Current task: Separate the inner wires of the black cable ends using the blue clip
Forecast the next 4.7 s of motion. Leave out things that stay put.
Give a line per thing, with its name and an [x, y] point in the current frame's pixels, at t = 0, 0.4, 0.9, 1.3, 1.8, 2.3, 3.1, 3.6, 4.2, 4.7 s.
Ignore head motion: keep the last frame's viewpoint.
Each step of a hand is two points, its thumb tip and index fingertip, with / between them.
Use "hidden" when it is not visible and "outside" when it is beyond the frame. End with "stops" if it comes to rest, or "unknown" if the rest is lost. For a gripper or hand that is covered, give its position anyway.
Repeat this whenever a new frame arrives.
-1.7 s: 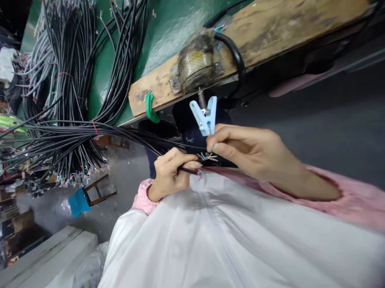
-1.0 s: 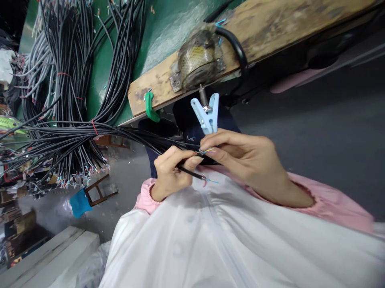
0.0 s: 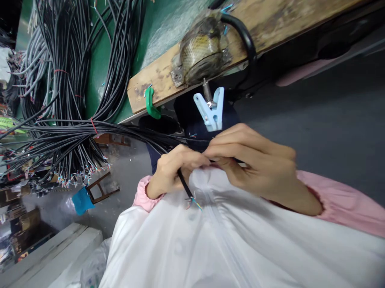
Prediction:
black cable: [183, 181] [184, 178] [192, 162] [193, 164] [186, 149] [192, 144] [192, 139] [192, 146] [192, 148] [190, 152]
black cable: [196, 157] [189, 163] [193, 147] [193, 148] hidden hidden hidden hidden hidden hidden
left hand: [201, 166]/[209, 160] [220, 166]/[203, 162] [216, 133]/[210, 142] [218, 138]/[210, 144] [211, 147]/[194, 146] [209, 143]/[202, 145] [202, 138]/[198, 143] [204, 149]/[212, 141] [201, 155]/[203, 152] [223, 157]/[199, 159]
right hand: [207, 153]/[200, 162] [215, 124]/[212, 133] [218, 84]/[196, 117] [231, 89]/[200, 123] [194, 147]/[199, 144] [200, 138]/[205, 141] [206, 133]/[204, 135] [208, 139]/[207, 147] [205, 142]/[198, 150] [211, 130]/[212, 138]

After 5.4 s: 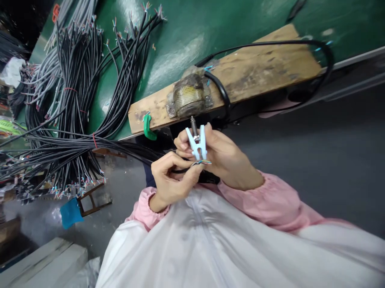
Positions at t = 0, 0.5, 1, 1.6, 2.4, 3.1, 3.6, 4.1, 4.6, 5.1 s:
black cable: [183, 170] [182, 171] [176, 182] [160, 209] [162, 224] [179, 208] [176, 212] [180, 207] hidden hidden
black cable: hidden hidden hidden hidden [175, 186] [192, 205] [187, 196] [190, 197] [191, 201] [188, 192]
left hand: [207, 163]/[195, 174] [208, 167]/[194, 175] [187, 186]/[188, 185] [174, 201]/[175, 201] [172, 215]/[174, 213] [187, 200]/[189, 193] [187, 198]/[183, 190] [186, 195]/[185, 190] [188, 197]/[188, 195] [194, 198]/[197, 193]
right hand: [202, 125]/[186, 146] [209, 125]/[186, 147] [209, 158]/[204, 164] [198, 182]/[201, 188] [182, 192]/[181, 196] [202, 216]/[205, 224] [204, 209]/[200, 214] [197, 201]/[198, 204] [196, 203]/[202, 214] [211, 185]/[216, 188]

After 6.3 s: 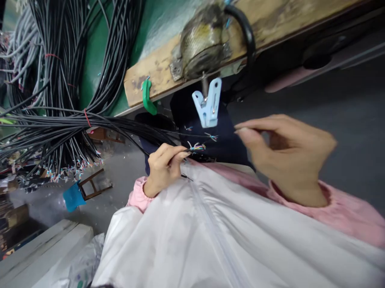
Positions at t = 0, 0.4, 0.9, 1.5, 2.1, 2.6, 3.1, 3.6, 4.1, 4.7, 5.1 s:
bundle of black cables with red tie: [87, 119] [87, 119] [87, 119] [87, 119] [87, 119] [87, 119] [87, 119] [87, 119] [87, 119] [89, 119] [77, 131]
black cable: [185, 176] [186, 169] [182, 163] hidden hidden hidden hidden hidden hidden hidden hidden
black cable: [183, 150] [187, 152] [185, 150] [184, 151] [188, 154] [191, 147] [195, 130] [195, 143] [200, 152] hidden hidden
left hand: [188, 152]/[190, 152] [192, 151]/[192, 162] [200, 154]/[196, 143] [185, 154]/[188, 139] [187, 159]/[200, 171] [186, 149]/[210, 158] [195, 134]/[222, 137] [194, 145]/[215, 153] [145, 154]/[137, 149] [147, 161]/[140, 156] [153, 198]/[174, 192]
right hand: [231, 130]/[226, 132] [199, 147]/[190, 154] [199, 142]/[195, 150] [196, 144]/[192, 154] [205, 147]/[194, 159] [222, 86]/[198, 115] [224, 64]/[189, 111] [212, 119]/[198, 136] [211, 153]/[223, 156] [202, 144]/[203, 150] [145, 173]/[132, 153]

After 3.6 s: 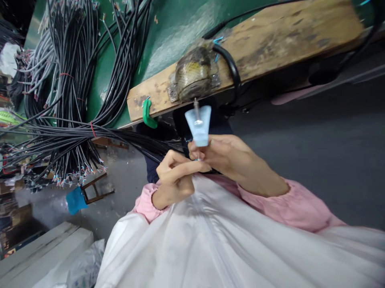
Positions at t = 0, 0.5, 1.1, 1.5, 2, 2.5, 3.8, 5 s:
bundle of black cables with red tie: [93, 131] [93, 131] [96, 130] [83, 149] [72, 150] [67, 155] [61, 145] [82, 136]
black cable: [189, 160] [196, 168] hidden hidden hidden hidden hidden hidden
left hand: [188, 162]/[208, 170] [147, 163]/[139, 158] [148, 170]/[142, 164] [150, 208]/[170, 204] [189, 194]/[195, 187] [70, 242]/[82, 226] [174, 165]/[179, 161] [182, 164]/[183, 164]
right hand: [202, 142]/[194, 153] [204, 170]/[217, 172] [198, 159]/[200, 165] [144, 183]/[133, 163] [170, 161]/[153, 155] [149, 151]/[145, 135] [219, 96]/[216, 106] [190, 154]/[187, 158]

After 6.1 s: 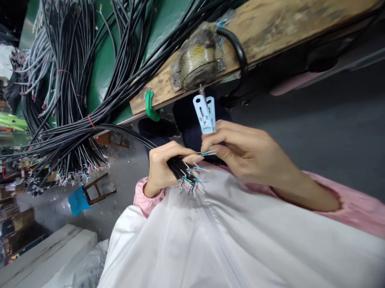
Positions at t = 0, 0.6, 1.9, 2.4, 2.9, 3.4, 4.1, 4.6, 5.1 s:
left hand: [209, 159]/[200, 158] [215, 144]/[200, 145] [198, 162]/[200, 154] [199, 161]/[197, 157] [198, 153]/[194, 155] [208, 157]/[195, 153] [216, 165]/[202, 156] [216, 167]/[200, 159] [206, 170]/[208, 160]
right hand: [203, 145]/[203, 155] [208, 96]/[192, 124] [211, 147]/[216, 156] [206, 154]/[200, 156] [201, 145]/[205, 155] [201, 144]/[198, 146] [207, 146]/[204, 154] [206, 147]/[200, 155] [198, 148]/[196, 156]

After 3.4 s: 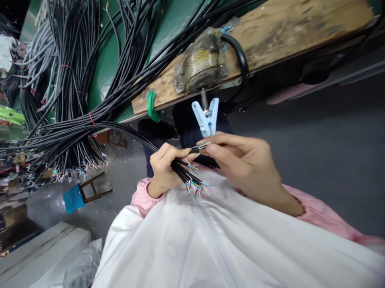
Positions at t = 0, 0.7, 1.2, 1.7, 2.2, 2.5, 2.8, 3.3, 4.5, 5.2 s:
left hand: [206, 159]/[193, 155] [213, 167]/[200, 158] [214, 169]/[198, 161] [204, 171]/[205, 162] [202, 167]/[202, 162] [216, 161]/[198, 161] [220, 146]/[196, 154] [222, 140]/[199, 149] [200, 161]/[195, 158] [205, 166]/[194, 161]
right hand: [200, 146]/[196, 148] [205, 148]/[202, 156] [204, 149]/[198, 157] [197, 150]/[195, 158] [203, 149]/[197, 157] [220, 129]/[215, 141] [224, 91]/[184, 120] [209, 97]/[188, 129] [207, 152]/[193, 150] [202, 157]/[197, 162]

